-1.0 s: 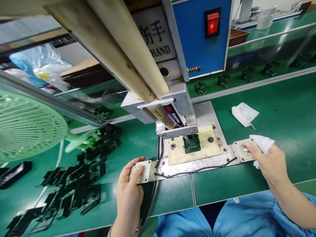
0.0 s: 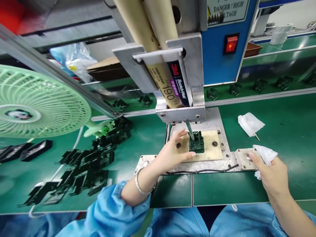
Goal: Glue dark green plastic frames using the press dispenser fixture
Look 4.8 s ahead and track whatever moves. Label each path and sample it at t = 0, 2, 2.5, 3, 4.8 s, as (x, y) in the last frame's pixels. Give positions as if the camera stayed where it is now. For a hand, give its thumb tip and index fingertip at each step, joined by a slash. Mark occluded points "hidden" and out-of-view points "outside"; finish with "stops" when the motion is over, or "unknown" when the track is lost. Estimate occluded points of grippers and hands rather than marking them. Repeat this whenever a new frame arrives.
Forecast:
dark green plastic frame: (197, 142) outside outside hidden outside
crumpled white wipe: (265, 156) hidden hidden hidden outside
flat white wipe: (251, 124) (251, 124) hidden hidden outside
left hand: (194, 153)/(186, 130) outside/(210, 223) outside/(209, 219) unknown

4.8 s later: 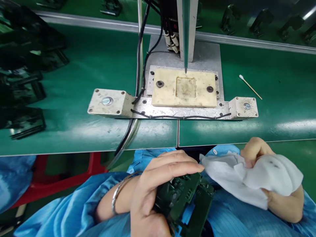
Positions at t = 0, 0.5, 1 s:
dark green plastic frame: (185, 203) (182, 201) (185, 192)
crumpled white wipe: (276, 174) (236, 197) (222, 191)
flat white wipe: (227, 172) (210, 175) (207, 165)
left hand: outside/(201, 175) (173, 231)/(203, 174) (180, 230)/(199, 170)
right hand: (251, 182)/(256, 184) (222, 189)/(218, 194) (218, 186)/(213, 189)

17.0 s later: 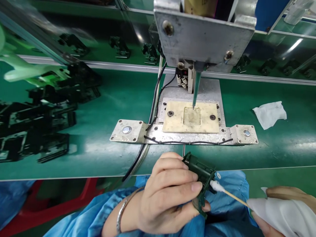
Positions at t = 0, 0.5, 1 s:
dark green plastic frame: (199, 180) (199, 186) (201, 201)
left hand: (208, 205)/(197, 194) (203, 205)/(205, 178) (202, 225)/(214, 188)

